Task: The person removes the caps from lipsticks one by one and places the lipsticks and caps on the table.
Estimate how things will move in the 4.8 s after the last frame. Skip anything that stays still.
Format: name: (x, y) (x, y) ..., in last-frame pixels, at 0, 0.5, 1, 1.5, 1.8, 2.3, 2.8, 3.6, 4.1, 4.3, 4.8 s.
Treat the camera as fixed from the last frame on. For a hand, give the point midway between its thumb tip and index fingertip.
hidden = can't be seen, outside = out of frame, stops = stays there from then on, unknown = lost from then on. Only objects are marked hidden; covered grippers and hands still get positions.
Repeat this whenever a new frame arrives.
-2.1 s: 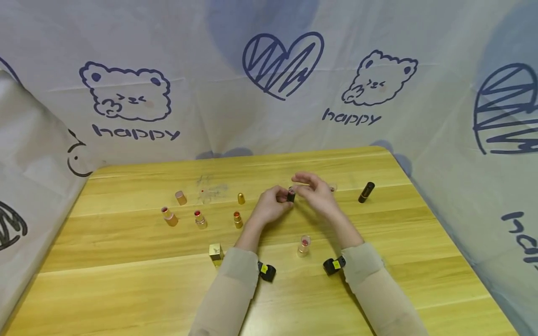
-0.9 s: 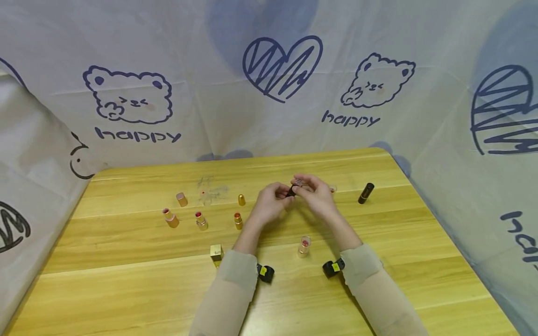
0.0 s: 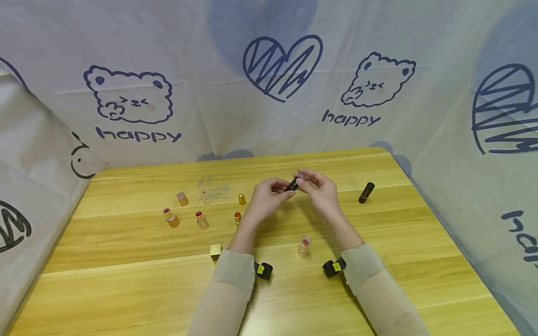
black lipstick with red tip: (288, 189) (288, 190) (287, 190) (288, 188) (287, 189) (287, 185) (288, 185) (287, 204) (286, 210) stops
black lipstick cap with clear top: (296, 182) (296, 181) (296, 182) (296, 181) (297, 181) (318, 168) (312, 167) (292, 181) (286, 189) (285, 191) (284, 194)
left hand: (289, 188) (289, 189) (289, 189) (289, 188) (290, 189) (284, 191) (286, 188) (287, 205) (284, 212) stops
right hand: (295, 174) (294, 175) (292, 176) (294, 174) (295, 173) (315, 162) (311, 161) (288, 177) (282, 185) (280, 188) (280, 191)

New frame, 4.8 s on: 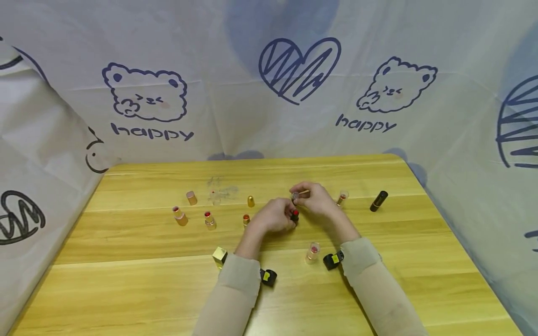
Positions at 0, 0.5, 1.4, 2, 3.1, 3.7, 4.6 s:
slim clear lipstick cap: (344, 194) (344, 194) hidden hidden (344, 195) (346, 188) (340, 181)
left hand: (292, 218) (291, 218) (304, 199) (314, 185) (331, 193) (330, 189) (327, 193)
right hand: (290, 194) (291, 194) (307, 173) (338, 175) (339, 191) (343, 181) (337, 179)

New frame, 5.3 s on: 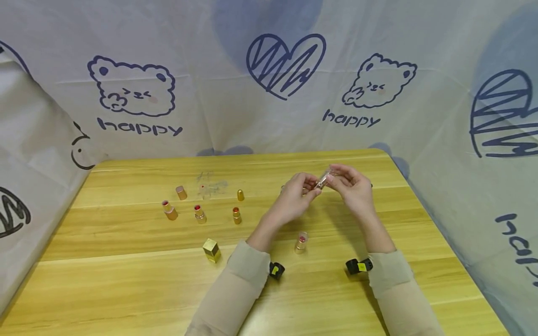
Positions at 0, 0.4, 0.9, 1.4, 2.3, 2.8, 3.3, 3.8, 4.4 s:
slim rose-gold lipstick: (320, 183) (320, 183) (318, 183) (320, 183) (320, 200) (323, 209) (322, 209) stops
slim clear lipstick cap: (326, 175) (326, 175) (327, 174) (343, 168) (325, 179) (321, 185) (319, 185) (319, 185) hidden
left hand: (315, 185) (314, 184) (313, 186) (312, 187) (319, 201) (320, 209) (318, 210) (315, 210) (322, 195)
right hand: (324, 172) (324, 171) (328, 168) (340, 162) (319, 176) (315, 182) (313, 182) (312, 182) (318, 170)

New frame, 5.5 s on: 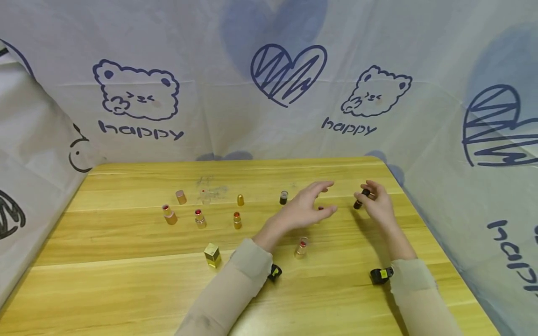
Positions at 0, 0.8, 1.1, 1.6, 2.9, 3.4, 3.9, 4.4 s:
black and copper lipstick: (358, 204) (350, 202) (339, 195) (324, 193) (320, 191) (320, 189) stops
black lipstick cap: (364, 194) (360, 192) (351, 188) (335, 184) (332, 182) (333, 180) (335, 180) hidden
left hand: (330, 193) (328, 191) (327, 188) (323, 187) (319, 190) stops
right hand: (356, 184) (352, 185) (346, 180) (334, 175) stops

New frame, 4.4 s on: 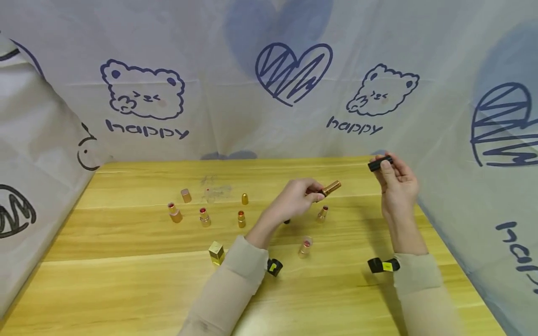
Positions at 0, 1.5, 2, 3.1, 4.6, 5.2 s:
black and copper lipstick: (329, 189) (346, 206) (346, 210) (339, 220) (340, 216) (340, 216)
left hand: (322, 190) (339, 208) (338, 212) (338, 214) (316, 181) (295, 206)

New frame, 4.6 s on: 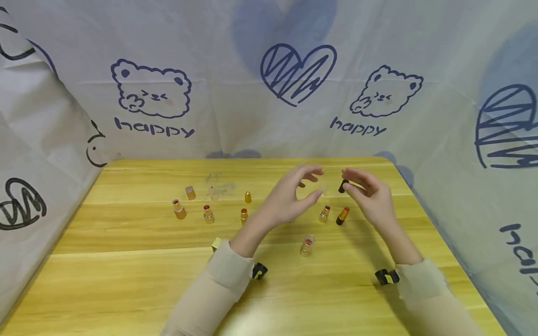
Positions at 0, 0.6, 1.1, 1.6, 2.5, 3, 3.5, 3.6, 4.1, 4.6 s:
gold and silver lipstick: (307, 247) (307, 247) (306, 248) (301, 244) (298, 213) (297, 210) (295, 205) (295, 204) stops
clear pinkish lipstick cap: (309, 240) (309, 240) (309, 240) (308, 231) (308, 207) (306, 204) (304, 197) (303, 197) (311, 192) (316, 189)
left hand: (319, 180) (298, 204) (293, 220) (293, 219) (295, 209) (292, 210) (289, 207) stops
right hand: (340, 177) (310, 223) (300, 239) (302, 229) (306, 203) (304, 198) (302, 191) (301, 191) (309, 185) (317, 182)

